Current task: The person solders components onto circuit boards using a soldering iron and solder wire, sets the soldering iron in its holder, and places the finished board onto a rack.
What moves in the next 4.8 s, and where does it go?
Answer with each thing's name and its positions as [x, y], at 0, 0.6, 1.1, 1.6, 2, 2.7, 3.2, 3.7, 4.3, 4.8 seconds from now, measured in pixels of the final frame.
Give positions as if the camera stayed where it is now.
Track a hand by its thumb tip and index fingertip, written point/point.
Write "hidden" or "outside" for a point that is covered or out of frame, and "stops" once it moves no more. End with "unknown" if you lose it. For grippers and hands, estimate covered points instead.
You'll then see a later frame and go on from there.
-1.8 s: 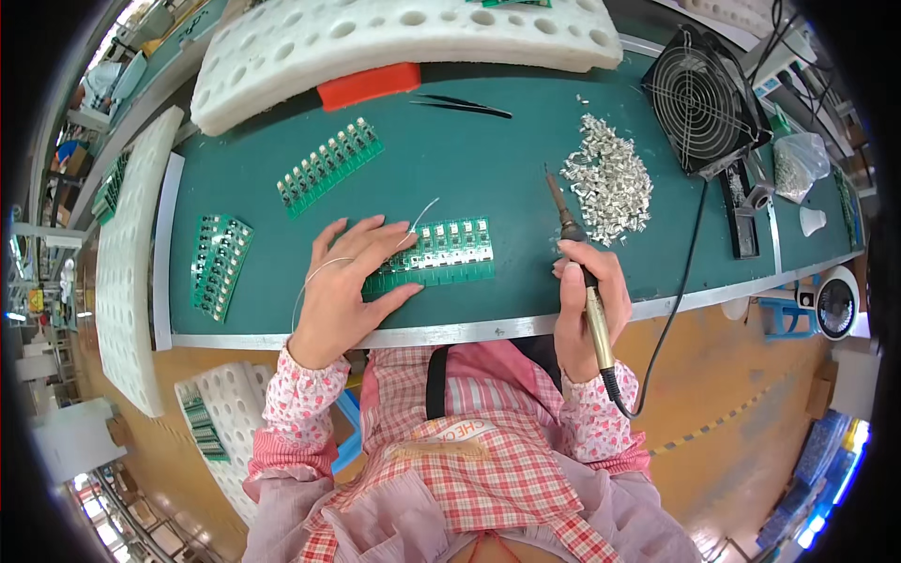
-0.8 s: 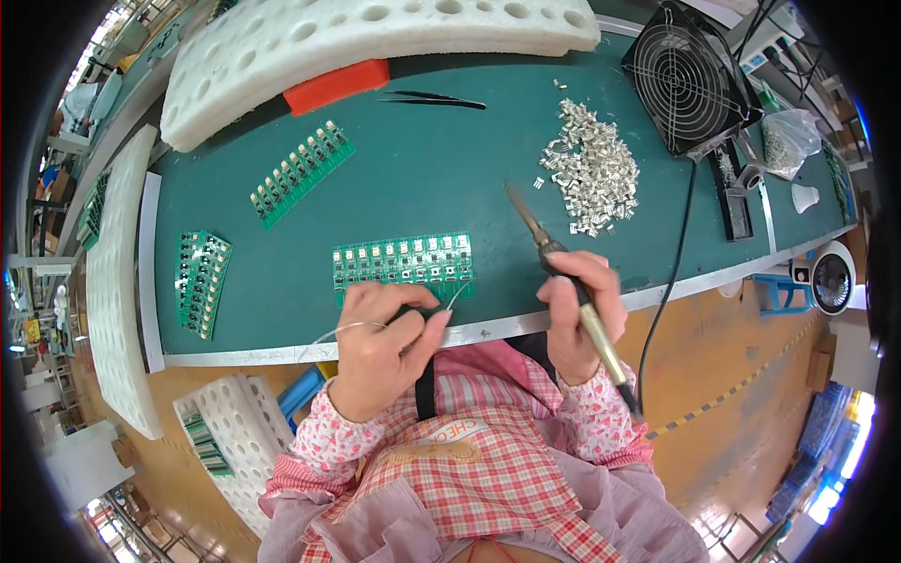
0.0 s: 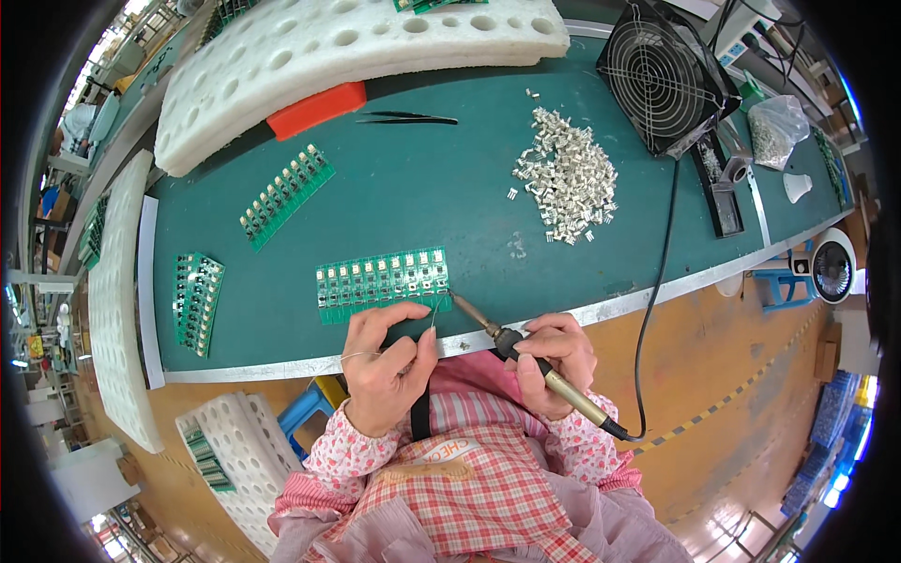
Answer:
soldering iron: [534, 362] [519, 373] [559, 363] [531, 356] [525, 353] [529, 355] [516, 356] [505, 360] [515, 360] [494, 354]
solder wire: [372, 352] [375, 353] [332, 303] [357, 337] [367, 335] [364, 335] [359, 331] [365, 332] [348, 326] [352, 328]
left hand: [428, 337]/[410, 361] [429, 333]/[411, 360] [399, 315]/[382, 279] [417, 321]/[399, 342] [422, 328]/[403, 353] [425, 323]/[410, 342] [417, 320]/[403, 343] [421, 316]/[409, 335] [400, 318]/[386, 342] [407, 315]/[395, 332]
right hand: [513, 353]/[526, 347] [504, 360]/[515, 361] [546, 349]/[556, 345] [511, 343]/[521, 341] [508, 337]/[519, 339] [516, 342]/[523, 340] [496, 340]/[506, 335] [487, 346]/[497, 344] [500, 347]/[507, 344] [477, 340]/[486, 336]

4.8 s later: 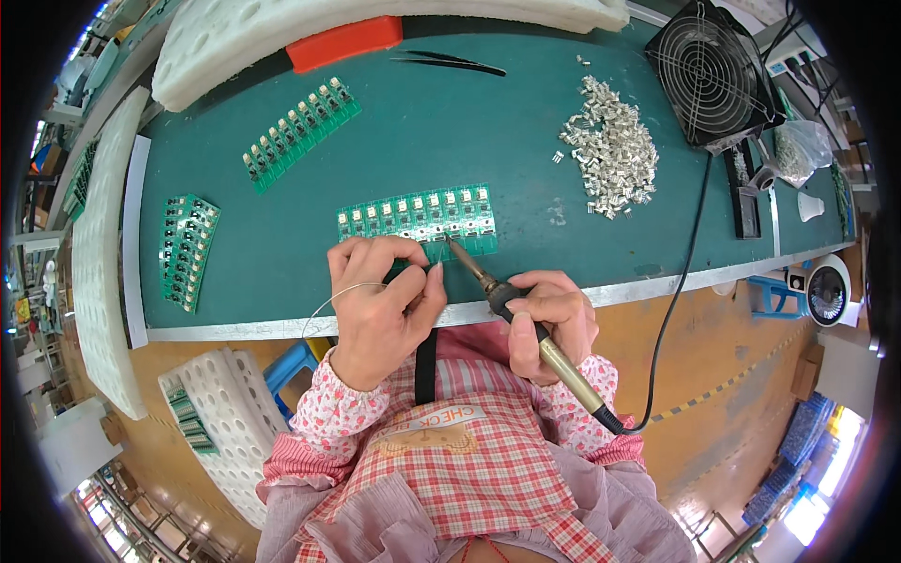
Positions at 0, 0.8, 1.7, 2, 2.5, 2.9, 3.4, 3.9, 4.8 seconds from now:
soldering iron: [525, 325] [534, 341] [508, 331] [528, 338] [502, 330] [493, 335] [503, 349] [486, 333] [493, 327]
solder wire: [366, 284] [352, 284] [356, 283] [338, 287] [344, 278] [346, 280] [326, 287] [336, 278] [370, 346]
left hand: [428, 274]/[414, 292] [415, 281]/[398, 298] [416, 273]/[402, 290] [399, 276]/[384, 296] [404, 271]/[391, 286] [405, 270]/[393, 285] [386, 278]/[374, 291] [393, 274]/[381, 284] [425, 341]/[419, 337]
right hand: [507, 308]/[519, 305] [515, 324]/[527, 321] [488, 316]/[501, 317] [509, 327]/[522, 322] [480, 313]/[492, 307] [472, 319]/[481, 316] [486, 336]/[499, 332] [464, 319]/[475, 312] [460, 334]/[458, 316]

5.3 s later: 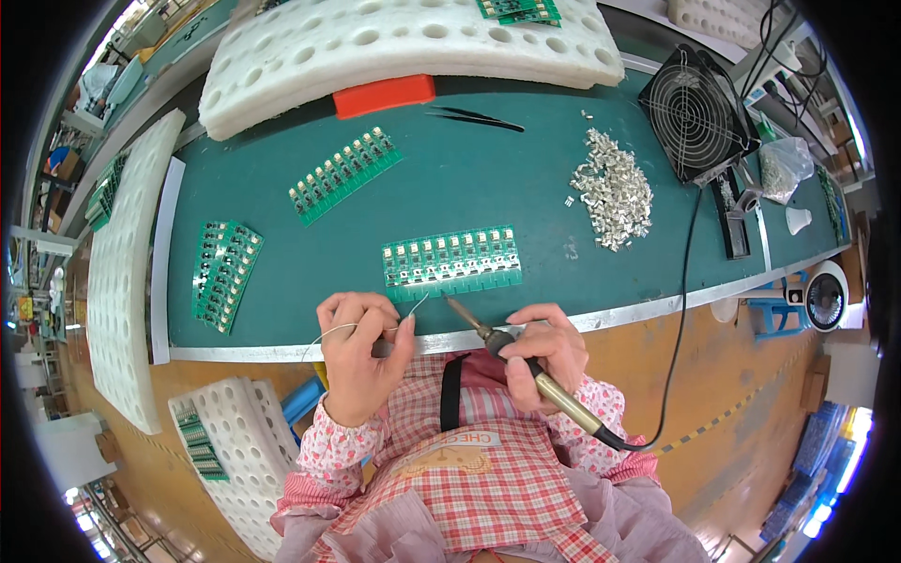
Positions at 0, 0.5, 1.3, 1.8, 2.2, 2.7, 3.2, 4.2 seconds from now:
soldering iron: [527, 363] [506, 358] [510, 370] [495, 359] [489, 355] [504, 373] [487, 359] [490, 366]
solder wire: [352, 325] [364, 314] [356, 323] [359, 322] [361, 310] [346, 315] [352, 312] [337, 309]
left hand: [403, 324]/[390, 336] [417, 313]/[404, 326] [402, 320]/[391, 334] [410, 316]/[399, 329] [411, 305]/[400, 317] [396, 313]/[385, 327] [403, 309]/[392, 320] [387, 310]/[376, 321]
right hand: [503, 356]/[509, 351] [486, 343]/[491, 341] [491, 362]/[497, 358] [476, 353]/[482, 347] [474, 346]/[476, 344] [488, 364]/[494, 357] [467, 351]/[475, 345] [470, 358]/[475, 353]

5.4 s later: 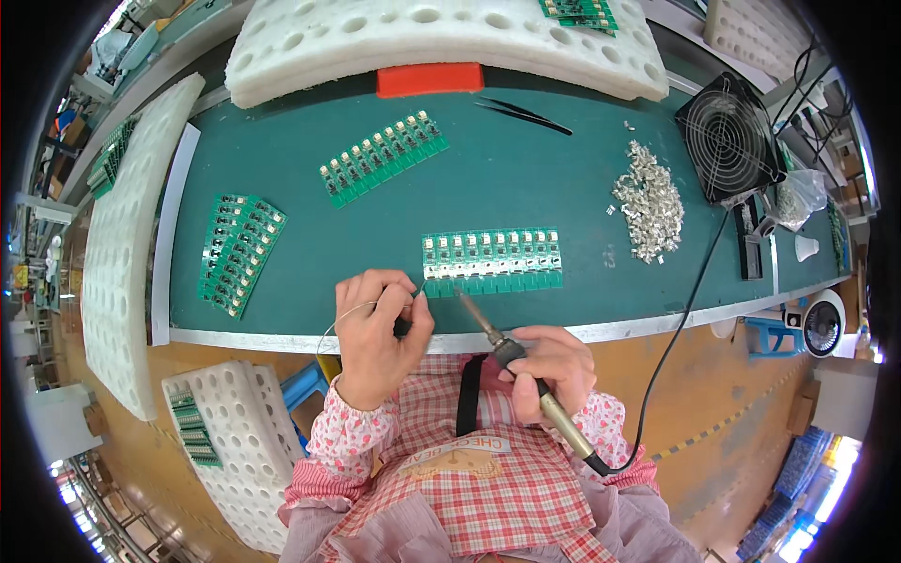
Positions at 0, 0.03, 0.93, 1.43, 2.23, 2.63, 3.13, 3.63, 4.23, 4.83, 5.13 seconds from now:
soldering iron: [529, 377] [533, 374] [534, 318] [563, 306] [548, 308] [620, 335] [605, 340] [592, 346] [604, 354] [597, 345] [592, 348]
solder wire: [362, 303] [362, 303] [376, 279] [420, 285] [382, 312] [426, 286] [445, 263] [448, 264] [429, 258] stops
green circuit board panel: [493, 262] [493, 262] [470, 255] [479, 267] [468, 264] [469, 265] [469, 265] [469, 265] [472, 265] stops
left hand: [415, 302]/[407, 312] [415, 302]/[407, 312] [470, 281]/[431, 236] [462, 319]/[507, 302] [425, 297]/[417, 308] [485, 285]/[475, 296] [499, 272]/[496, 281] [501, 272]/[498, 281] [488, 271]/[476, 285] [490, 270]/[481, 279] [493, 269]/[484, 279]
right hand: [508, 365]/[517, 363] [514, 367]/[524, 365] [493, 324]/[531, 268] [528, 311]/[544, 275] [517, 323]/[525, 295] [597, 333]/[613, 313] [591, 329]/[595, 318] [571, 336]/[581, 329] [584, 339]/[593, 335] [582, 332]/[588, 327] [573, 334]/[580, 329]

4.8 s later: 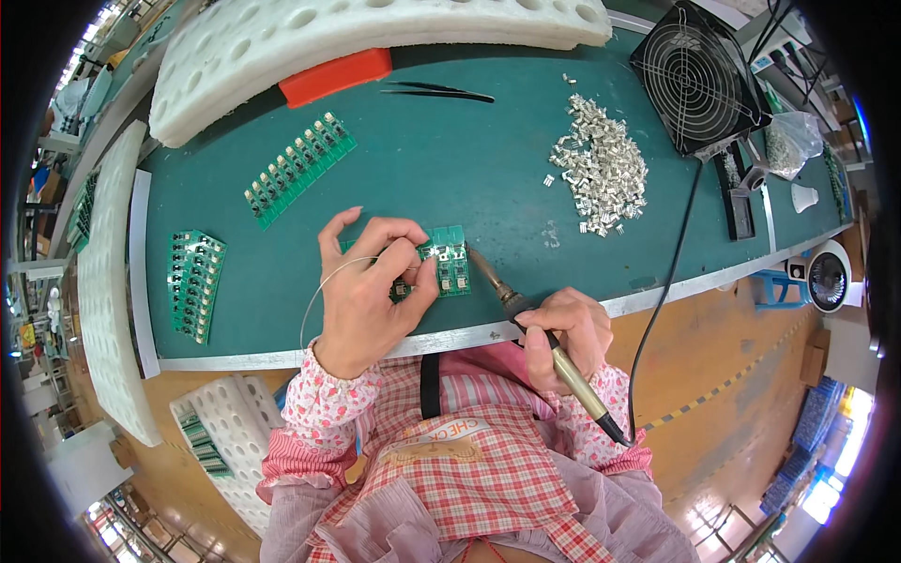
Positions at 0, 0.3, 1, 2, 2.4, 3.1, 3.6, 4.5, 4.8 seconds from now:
soldering iron: [542, 338] [538, 341] [566, 350] [535, 339] [536, 351] [514, 347] [536, 359] [500, 352] [511, 357]
solder wire: [352, 260] [351, 266] [359, 271] [371, 255] [360, 261] [366, 265] [346, 273] [358, 271] [341, 282]
left hand: [420, 266]/[407, 279] [422, 266]/[410, 279] [437, 289]/[416, 277] [439, 259]/[429, 263] [426, 266]/[415, 274] [431, 264]/[420, 269] [409, 272]/[396, 283] [421, 267]/[409, 273] [400, 275]/[392, 282]
right hand: [525, 325]/[530, 320] [518, 326]/[521, 322] [550, 338]/[555, 331] [521, 320]/[524, 320] [520, 337]/[526, 335] [497, 326]/[502, 331] [519, 340]/[522, 341] [481, 332]/[486, 334] [495, 336]/[497, 338]

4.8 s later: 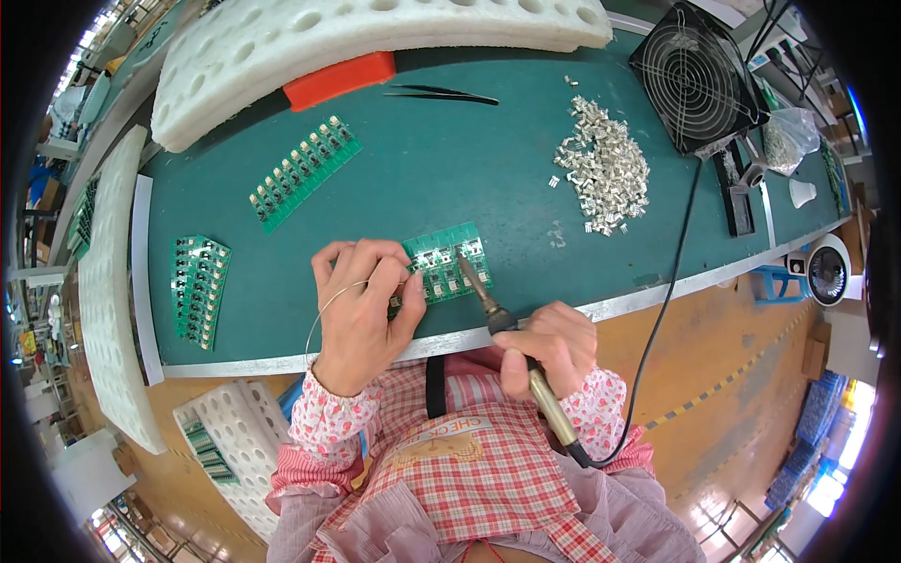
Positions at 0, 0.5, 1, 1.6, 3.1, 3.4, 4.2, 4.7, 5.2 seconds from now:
soldering iron: [521, 356] [512, 358] [503, 348] [537, 356] [489, 354] [465, 355] [464, 365] [520, 370] [499, 354]
solder wire: [348, 286] [353, 279] [358, 277] [358, 332] [361, 299] [348, 319] [347, 311] stops
left hand: [407, 277]/[399, 284] [414, 273]/[408, 277] [416, 272]/[413, 270] [408, 320]/[407, 321] [436, 289]/[418, 297] [411, 312]/[390, 331] [415, 310]/[382, 304] stops
right hand: [504, 336]/[506, 338] [495, 338]/[499, 341] [482, 331]/[488, 331] [515, 340]/[516, 341] [474, 331]/[482, 337] [450, 348]/[471, 351] [453, 357]/[471, 363] [507, 348]/[500, 348] [487, 335]/[484, 334]

